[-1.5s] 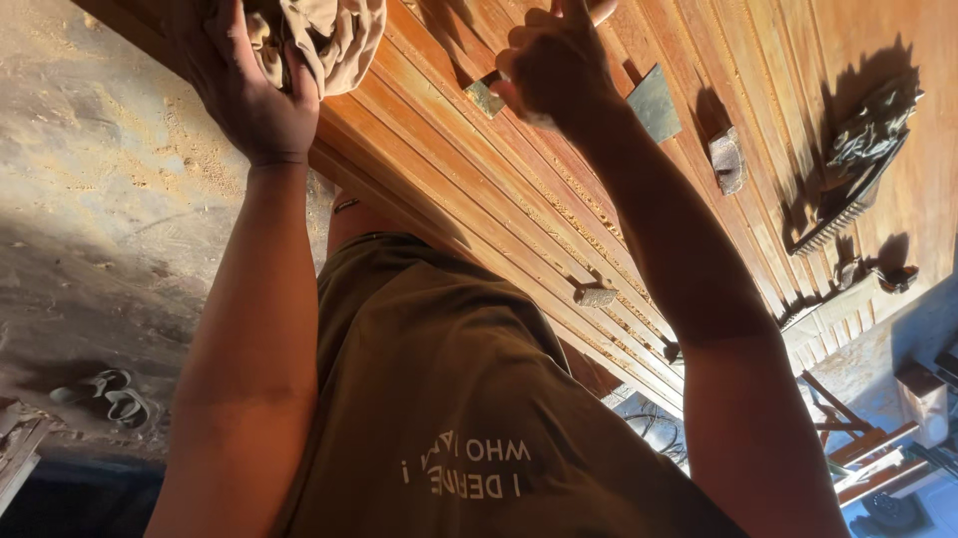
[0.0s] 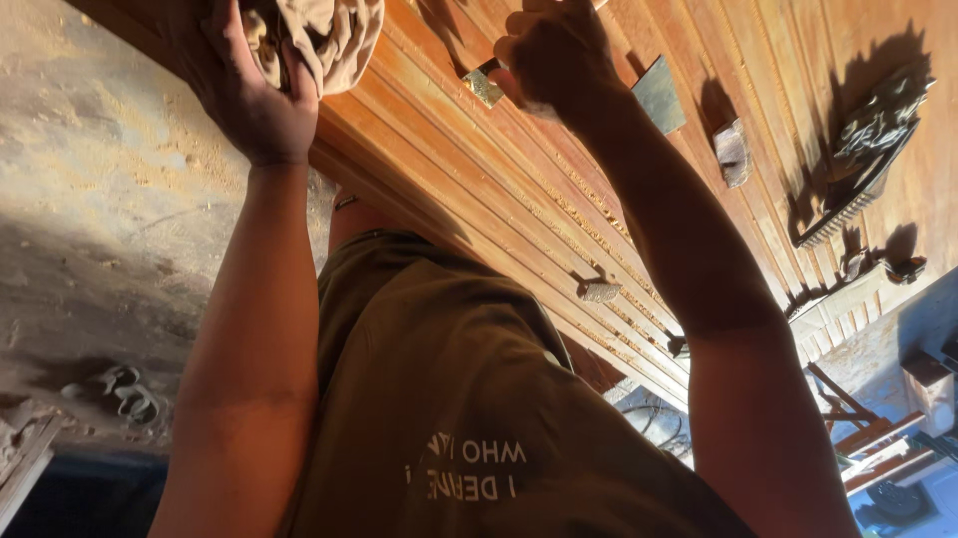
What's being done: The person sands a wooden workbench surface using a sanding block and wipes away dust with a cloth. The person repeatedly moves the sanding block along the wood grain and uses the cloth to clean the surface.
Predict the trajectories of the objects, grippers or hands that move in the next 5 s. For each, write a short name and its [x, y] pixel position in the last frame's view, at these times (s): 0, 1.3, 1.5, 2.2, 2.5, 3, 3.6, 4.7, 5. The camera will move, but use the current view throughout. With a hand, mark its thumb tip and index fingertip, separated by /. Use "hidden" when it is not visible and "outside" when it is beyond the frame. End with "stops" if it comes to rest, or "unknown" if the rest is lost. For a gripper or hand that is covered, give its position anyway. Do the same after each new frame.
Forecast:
crumpled beige cloth: [299, 37] [294, 28] [292, 19] [289, 20] [293, 22] [564, 289] [303, 33] outside outside
wooden-handled putty knife: [534, 49] [533, 51] [535, 45] [533, 43] [611, 63] [699, 211] [579, 91] [533, 32] [536, 31]
left hand: [283, 46]/outside [284, 40]/outside [285, 45]/outside [283, 43]/outside [315, 62]/outside [567, 308]/[581, 300] [336, 46]/outside [323, 35]/outside [324, 36]/outside
right hand: [496, 78]/[518, 65] [485, 85]/[510, 75] [490, 84]/[514, 74] [489, 73]/[514, 66] [566, 62]/[575, 53] [677, 214]/[689, 207] [577, 98]/[563, 85] [492, 66]/[498, 51] [489, 63]/[502, 47]

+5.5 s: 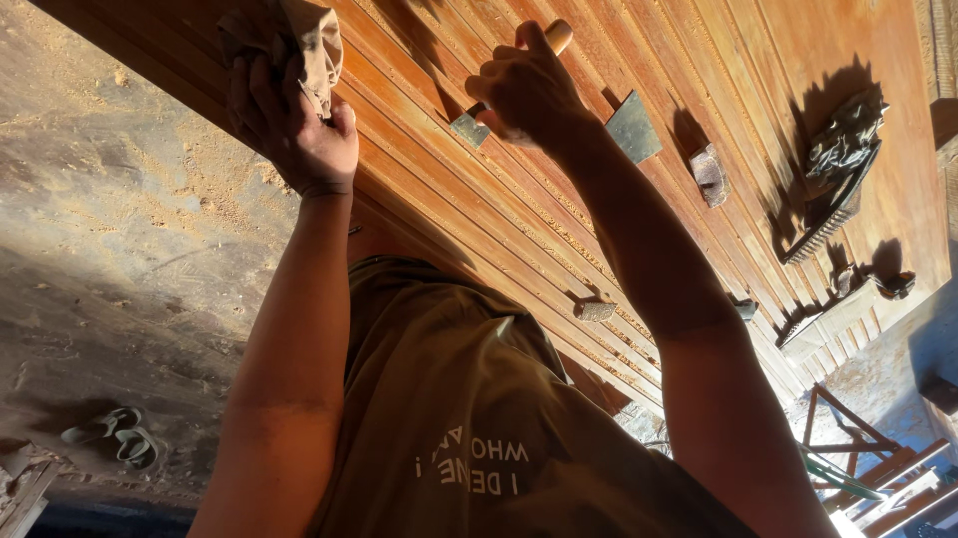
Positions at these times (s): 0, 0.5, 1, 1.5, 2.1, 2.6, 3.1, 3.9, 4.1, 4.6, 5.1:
wooden-handled putty knife: [513, 84] [518, 76] [519, 81] [525, 72] [515, 84] [524, 76] [520, 87] [533, 103] [548, 132] [536, 147] [544, 153]
right hand: [481, 105]/[484, 93] [481, 108]/[483, 95] [487, 103]/[495, 95] [489, 98]/[492, 92] [485, 105]/[489, 98] [487, 104]/[488, 94] [493, 113]/[497, 102] [495, 122]/[505, 107] [504, 143]/[522, 127] [503, 145]/[526, 138] [506, 143]/[527, 138]

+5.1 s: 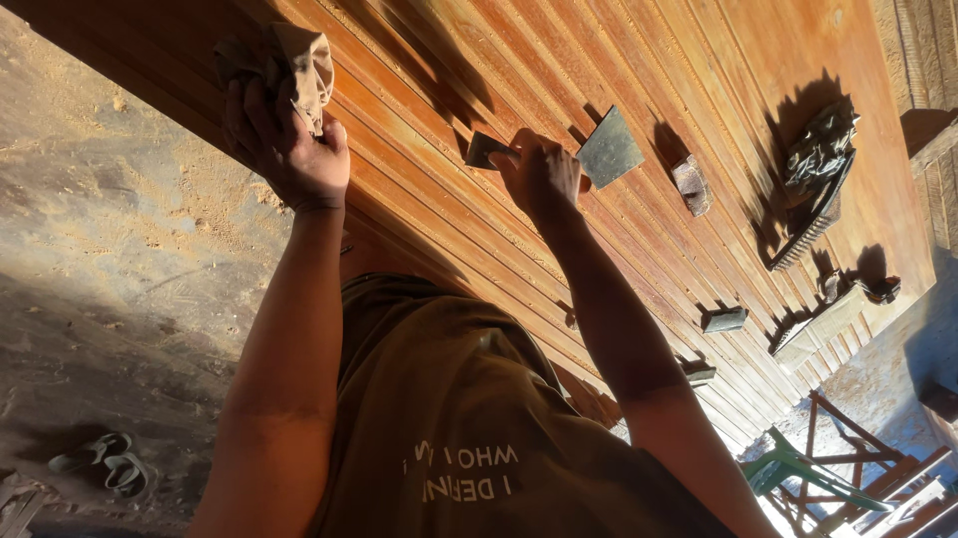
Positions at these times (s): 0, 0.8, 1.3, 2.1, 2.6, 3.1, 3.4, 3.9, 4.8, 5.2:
crumpled beige cloth: [284, 72] [423, 127] [309, 92] [219, 36] [218, 34] [322, 82] [512, 335] [345, 160] [330, 165] [334, 166]
wooden-handled putty knife: [527, 164] [607, 219] [574, 206] [499, 115] [497, 113] [575, 166] [609, 290] [432, 265] [428, 219] [434, 218]
left hand: [320, 114]/[284, 83] [462, 170]/[455, 134] [341, 120]/[351, 93] [262, 88]/[214, 27] [263, 88]/[214, 26] [375, 136]/[356, 81] [511, 353]/[508, 353] [346, 216]/[362, 188] [388, 220]/[438, 197] [385, 222]/[441, 196]
right hand: [490, 156]/[510, 151] [604, 204]/[603, 215] [553, 200]/[560, 194] [469, 136]/[483, 130] [461, 134]/[477, 124] [550, 157]/[563, 158] [610, 278]/[606, 282] [435, 259]/[463, 239] [415, 222]/[458, 192] [422, 221]/[462, 191]

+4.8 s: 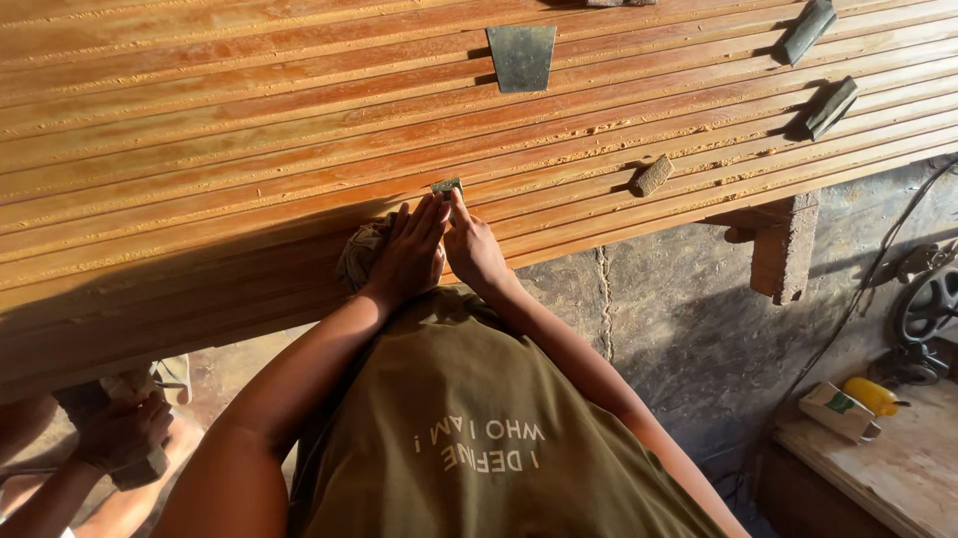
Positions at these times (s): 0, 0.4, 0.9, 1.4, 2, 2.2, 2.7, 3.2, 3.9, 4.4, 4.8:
right hand: [451, 231]/[456, 185] [453, 227]/[457, 182] [450, 228]/[455, 183] [449, 228]/[453, 185] [446, 227]/[452, 181] [446, 225]/[449, 176] [445, 222]/[449, 175] [444, 221]/[448, 175] stops

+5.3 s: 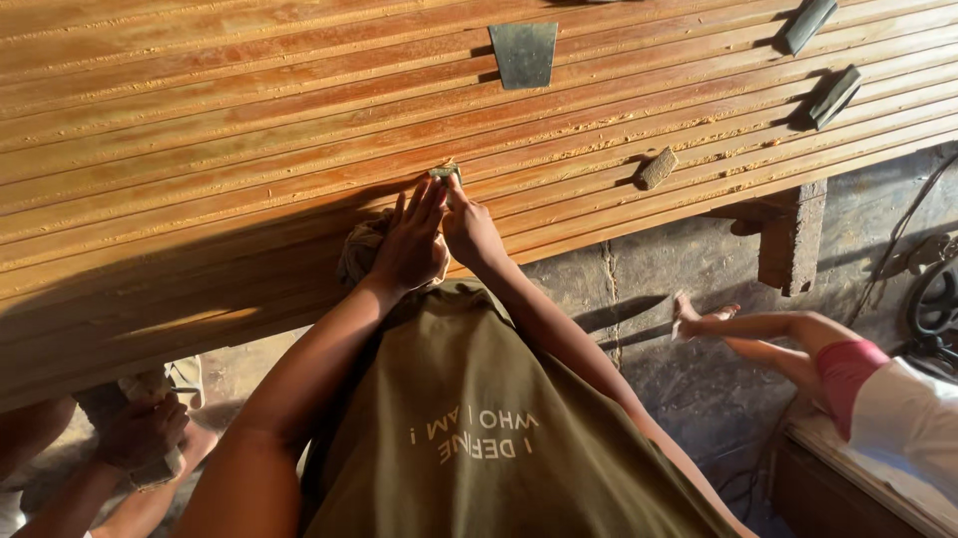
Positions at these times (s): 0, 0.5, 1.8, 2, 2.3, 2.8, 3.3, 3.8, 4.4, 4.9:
crumpled beige cloth: [379, 251] [349, 204] [264, 243] [275, 247] stops
wooden-handled putty knife: [455, 209] [577, 217] [495, 225] [500, 215] [510, 191] [491, 176] [491, 202] [488, 209] stops
left hand: [434, 241]/[438, 184] [356, 207]/[330, 178] [349, 248]/[311, 224] [449, 235]/[434, 193] [449, 233]/[424, 193] [458, 237]/[449, 198] [449, 243]/[448, 207] [472, 235]/[475, 187] stops
right hand: [450, 212]/[454, 164] [573, 226]/[581, 186] [490, 231]/[479, 194] [497, 227]/[486, 188] [504, 203]/[485, 166] [490, 192]/[464, 166] [487, 213]/[483, 173] [480, 218]/[485, 179] [473, 212]/[479, 176] [473, 209]/[476, 175]

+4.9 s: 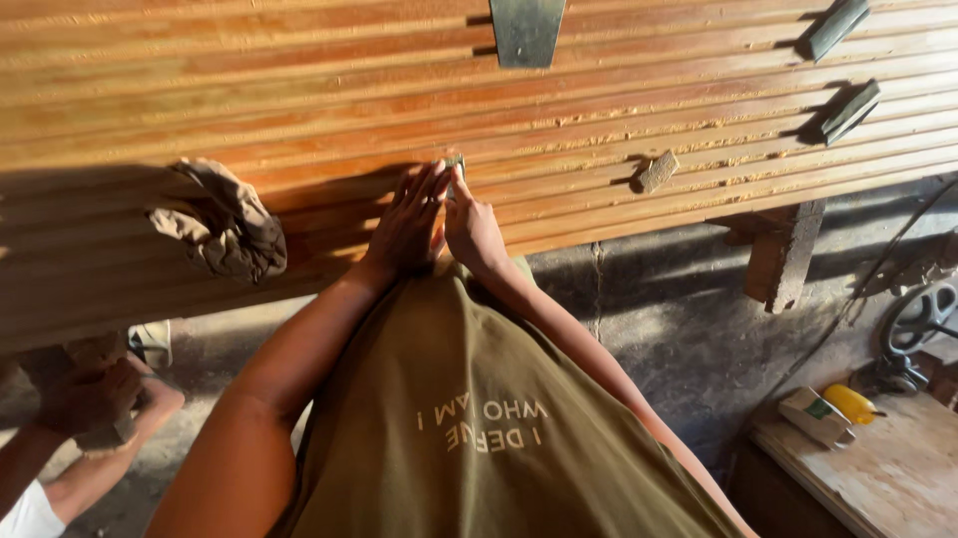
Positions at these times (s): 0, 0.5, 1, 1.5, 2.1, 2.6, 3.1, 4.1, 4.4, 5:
wooden-handled putty knife: [460, 197] [461, 199] [460, 197] [457, 199] [454, 195] [461, 197] [471, 195] [485, 192] stops
left hand: [441, 225]/[446, 169] [441, 224]/[447, 169] [443, 225]/[445, 167] [442, 226]/[444, 170] [436, 223]/[441, 166] [444, 224]/[447, 165] [452, 222]/[460, 166] [471, 222]/[476, 164] [473, 221]/[478, 162] [476, 215]/[481, 160]
right hand: [448, 198]/[455, 161] [447, 197]/[456, 159] [448, 195]/[454, 158] [445, 199]/[451, 161] [443, 193]/[450, 156] [448, 193]/[457, 154] [460, 192]/[469, 153] [474, 193]/[483, 157] [478, 193]/[485, 157] [482, 190]/[488, 151]

